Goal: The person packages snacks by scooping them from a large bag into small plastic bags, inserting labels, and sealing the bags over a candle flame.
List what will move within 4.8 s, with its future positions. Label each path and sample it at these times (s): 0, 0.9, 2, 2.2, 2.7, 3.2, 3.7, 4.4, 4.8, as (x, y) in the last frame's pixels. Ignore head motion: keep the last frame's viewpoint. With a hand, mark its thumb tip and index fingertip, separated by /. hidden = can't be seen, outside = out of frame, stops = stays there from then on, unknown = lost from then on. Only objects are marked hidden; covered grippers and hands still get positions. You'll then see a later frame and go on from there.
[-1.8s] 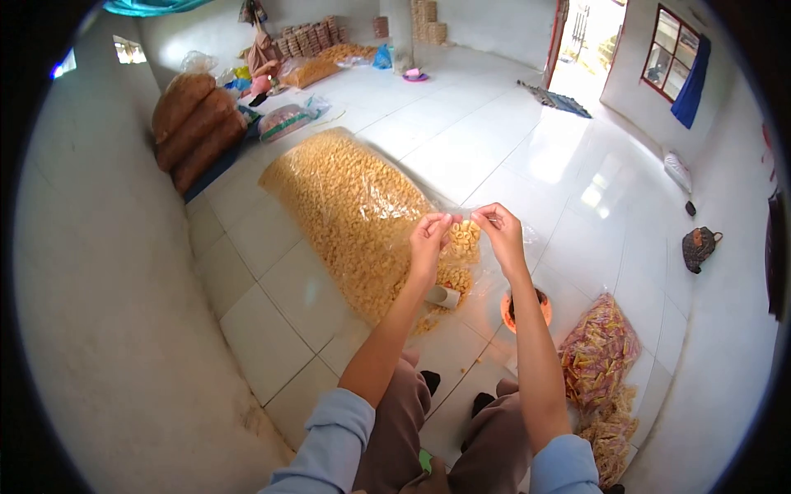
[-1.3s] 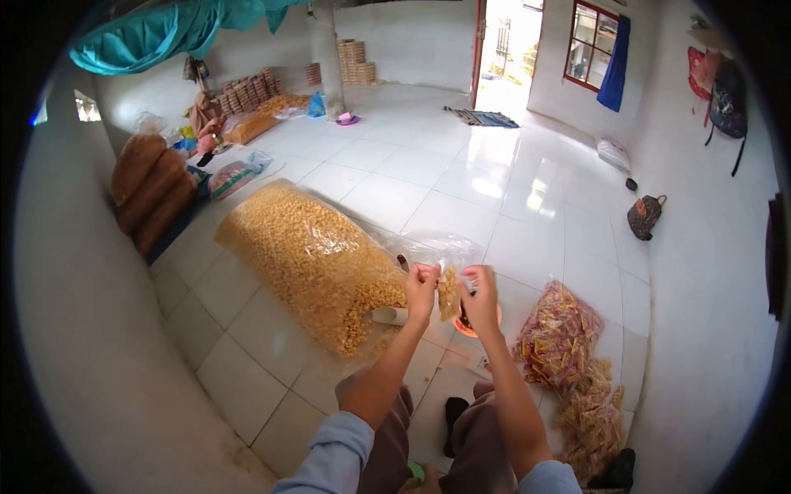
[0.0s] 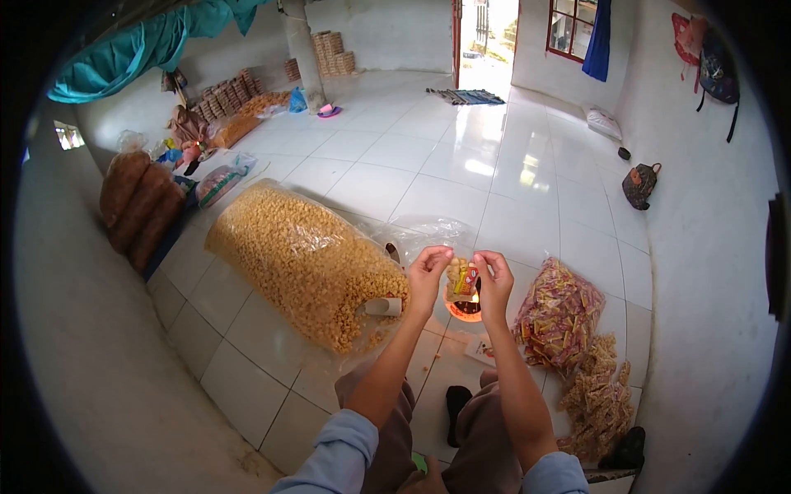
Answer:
small clear snack bag with label: (461, 279) (463, 273) (466, 281) (465, 285) (469, 308) (472, 315) (469, 326) (475, 321) (476, 319)
left hand: (451, 254)/(447, 245) (447, 254)/(438, 242) (452, 259)/(449, 252) (460, 266)/(457, 260) (460, 275)/(460, 274) (466, 293)/(465, 295) (462, 310)/(460, 313) stops
right hand: (477, 257)/(477, 255) (481, 257)/(479, 252) (480, 264)/(482, 261) (476, 267)/(477, 266) (484, 279)/(482, 277) (479, 295)/(477, 296) (474, 310)/(473, 312) stops

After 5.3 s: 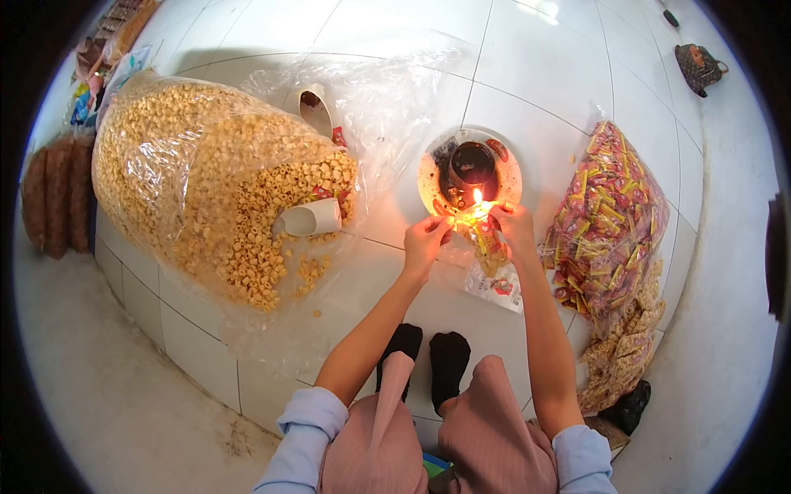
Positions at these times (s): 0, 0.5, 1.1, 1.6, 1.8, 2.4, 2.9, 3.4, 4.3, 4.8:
small clear snack bag with label: (484, 240) (494, 235) (468, 259) (465, 355) (474, 370) (483, 281) (478, 266) (479, 252) (482, 236) (487, 240)
left hand: (448, 220)/(452, 221) (457, 212)/(462, 212) (440, 231)/(439, 230) (452, 344)/(452, 342) (468, 353)/(469, 350) (466, 247)/(467, 242) (464, 232)/(465, 227) (457, 219)/(458, 216) (465, 206)/(464, 201) (473, 209)/(453, 209)
right hand: (490, 210)/(489, 217) (501, 199)/(498, 201) (485, 233)/(483, 227) (543, 320)/(553, 308) (504, 357)/(509, 340) (507, 254)/(503, 246) (496, 235)/(492, 234) (496, 220)/(494, 221) (504, 209)/(502, 207) (513, 215)/(509, 213)

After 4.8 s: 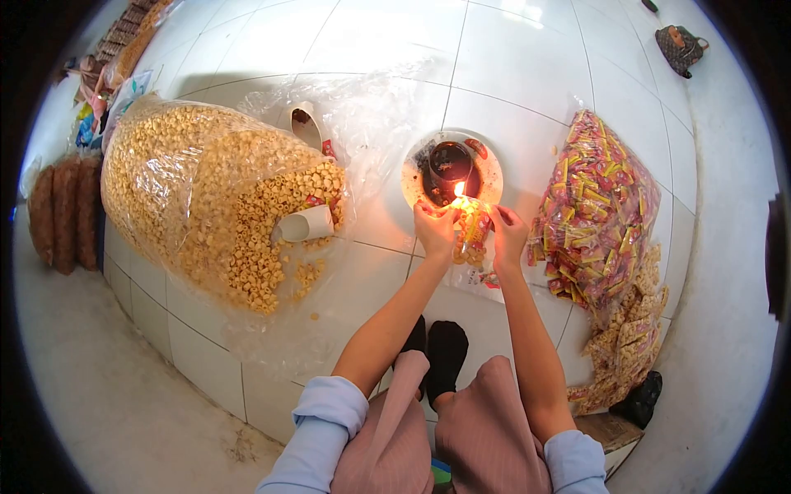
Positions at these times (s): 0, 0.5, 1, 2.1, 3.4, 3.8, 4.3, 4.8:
small clear snack bag with label: (470, 233) (459, 230) (473, 353) (695, 411) hidden hidden hidden hidden
left hand: (453, 205)/(434, 206) (439, 200)/(421, 205) (454, 325)/(454, 277) (710, 403)/(690, 385) (624, 347)/(623, 342) (465, 353)/(463, 347) (407, 261)/(399, 250) (403, 257)/(399, 255)
right hand: (493, 207)/(491, 207) (479, 201)/(478, 201) (495, 332)/(502, 325) (725, 426)/(715, 387) (619, 374)/(612, 371) (550, 371)/(544, 375) (441, 284)/(450, 261) (434, 275)/(447, 254)

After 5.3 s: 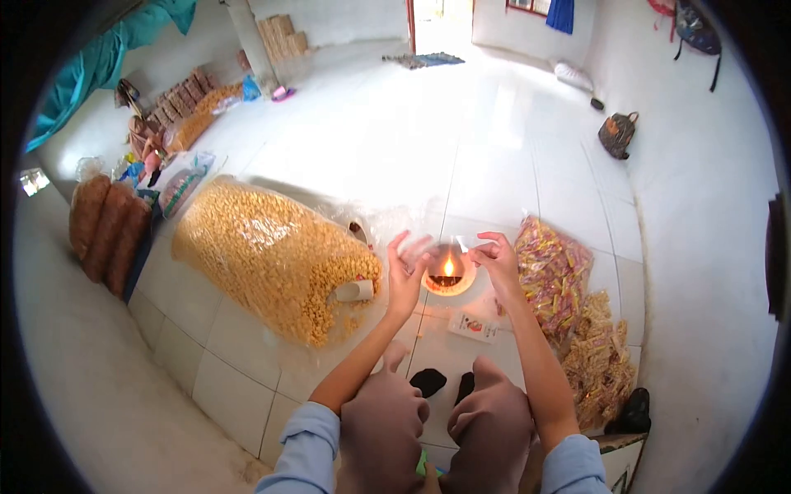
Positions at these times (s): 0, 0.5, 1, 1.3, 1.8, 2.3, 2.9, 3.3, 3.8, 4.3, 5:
small clear plastic bag: (450, 249) (467, 267) (466, 269) (471, 270) (472, 277) (457, 270) (451, 259) (474, 275) (383, 282) (324, 289) (329, 298)
white plastic scoop: (355, 291) (355, 291) (355, 291) (355, 291) (355, 291) (355, 291) (355, 291) (355, 291) (355, 291) (355, 291) (374, 265)
left hand: (426, 253)/(417, 233) (465, 272)/(453, 271) (460, 271)/(452, 265) (461, 280)/(452, 273) (462, 294)/(461, 283) (439, 272)/(436, 268) (414, 248)/(415, 248) (464, 286)/(474, 252) (386, 287)/(379, 274) (330, 292)/(321, 291) (339, 300)/(331, 301)
right hand: (472, 250)/(476, 236) (477, 263)/(483, 253) (489, 264)/(479, 258) (493, 270)/(479, 264) (481, 282)/(473, 272) (497, 270)/(488, 259) (504, 261)/(495, 251) (482, 276)/(474, 268) (390, 276)/(385, 269) (339, 264)/(336, 261) (379, 276)/(374, 254)

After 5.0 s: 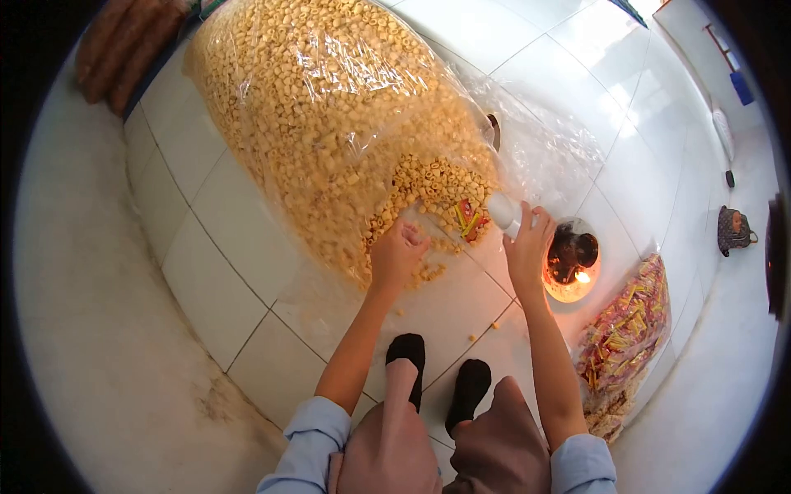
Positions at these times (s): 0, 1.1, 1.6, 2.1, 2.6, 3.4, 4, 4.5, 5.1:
small clear plastic bag: (413, 230) (401, 224) (414, 222) (425, 223) (421, 217) (419, 213) (414, 211) (423, 214) (432, 224)
white plastic scoop: (506, 214) (464, 200) (471, 196) (459, 210) (448, 197) (440, 189) (447, 202) (440, 203) (440, 203)
left hand: (428, 241)/(414, 235) (414, 237)/(400, 229) (434, 231)/(416, 213) (442, 236)/(426, 209) (434, 228)/(424, 196) (441, 230)/(417, 183) (430, 227)/(414, 189) (438, 229)/(422, 189) (451, 253)/(432, 213)
right hand: (508, 239)/(523, 205) (458, 217)/(467, 184) (487, 220)/(489, 173) (487, 223)/(463, 187) (493, 201)/(466, 168) (489, 193)/(463, 163) (456, 211)/(464, 185) (435, 222)/(435, 216) (462, 214)/(459, 206)

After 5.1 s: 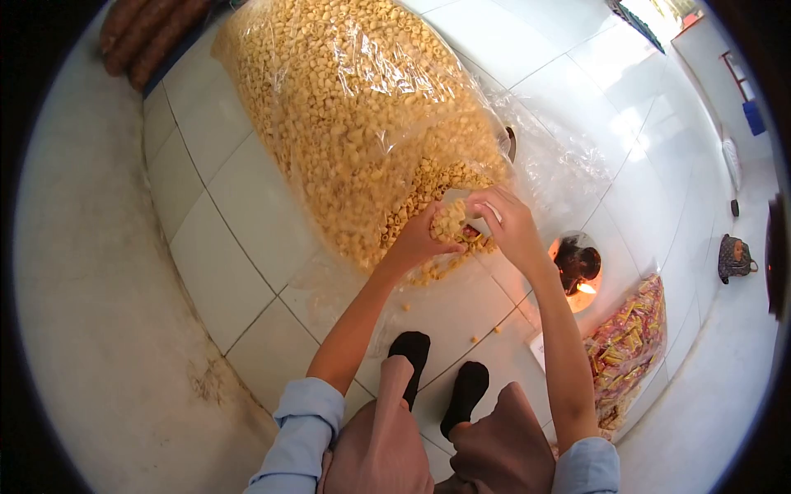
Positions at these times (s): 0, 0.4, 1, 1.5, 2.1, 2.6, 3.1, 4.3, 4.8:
small clear plastic bag: (449, 222) (452, 228) (416, 231) (413, 233) (426, 225) (424, 223) (436, 216) (632, 265) (607, 270)
white plastic scoop: (459, 200) (459, 200) (468, 210) (455, 219) (475, 192) (479, 180) (475, 215) stops
left hand: (464, 252)/(448, 213) (462, 258)/(449, 211) (435, 241)/(415, 215) (430, 240)/(410, 220) (443, 237)/(420, 210) (440, 237)/(415, 207) (445, 227)/(433, 206) (627, 303)/(620, 219) (625, 302)/(615, 226)
right hand: (479, 214)/(477, 206) (473, 225)/(469, 214) (478, 232)/(490, 203) (470, 236)/(471, 205) (512, 208)/(495, 169) (516, 197)/(497, 161) (451, 218)/(463, 190) (653, 274)/(662, 233) (569, 317)/(594, 260)

